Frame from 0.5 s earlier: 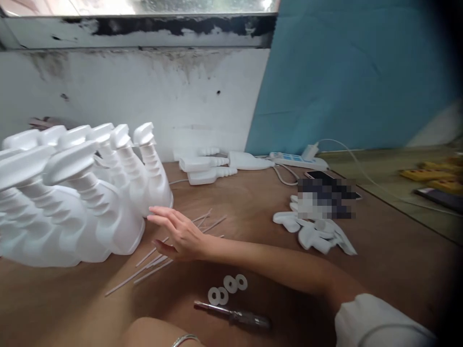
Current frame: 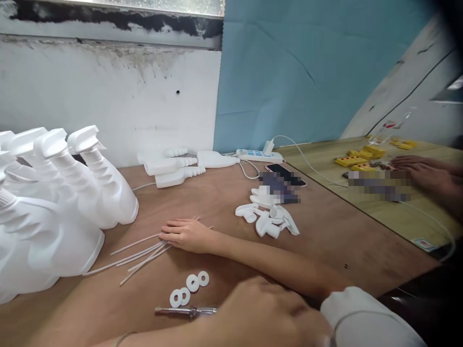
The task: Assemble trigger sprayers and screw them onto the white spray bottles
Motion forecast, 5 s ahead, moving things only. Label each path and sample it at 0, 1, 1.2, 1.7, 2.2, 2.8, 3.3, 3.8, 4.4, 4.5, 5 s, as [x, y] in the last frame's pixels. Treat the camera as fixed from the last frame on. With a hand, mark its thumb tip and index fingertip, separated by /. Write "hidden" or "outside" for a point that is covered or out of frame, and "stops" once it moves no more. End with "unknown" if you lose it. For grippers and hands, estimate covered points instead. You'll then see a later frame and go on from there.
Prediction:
white trigger sprayer head: [247, 212] [229, 223] [228, 226] [234, 224] [252, 232] [228, 237] [216, 236] [217, 227] [205, 231] [206, 231] [189, 246]
white ring gasket: hidden [194, 283] [194, 284] [186, 257] [187, 256] [227, 274] [259, 314] hidden hidden hidden hidden
clear-handled screwdriver: [192, 311] [192, 311] [192, 311] [192, 311] [192, 311] [192, 311] [192, 311] [191, 309] [190, 306] [187, 305] [151, 302]
left hand: outside [193, 275]/[199, 256] [194, 288]/[201, 264] [188, 258]/[190, 261] [190, 256]/[188, 262] [230, 281]/[230, 282] [261, 322]/[263, 322] unknown
right hand: [169, 242]/[161, 237] [230, 227]/[226, 221] [227, 227]/[225, 219] [237, 238]/[224, 218] [259, 244]/[252, 229] [235, 229]/[228, 228] [222, 244]/[211, 230] [217, 236]/[214, 225] [204, 239]/[201, 229] [205, 240]/[202, 229] [190, 254]/[185, 243]

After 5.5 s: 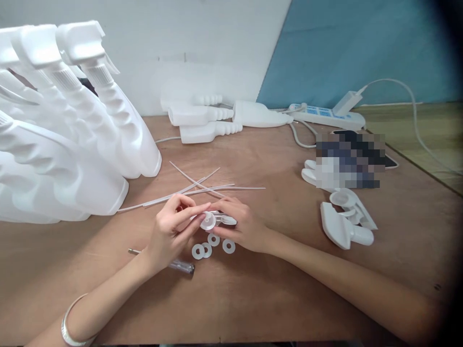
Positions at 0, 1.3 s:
left hand: [200, 216]/[212, 204] [206, 225]/[210, 215]

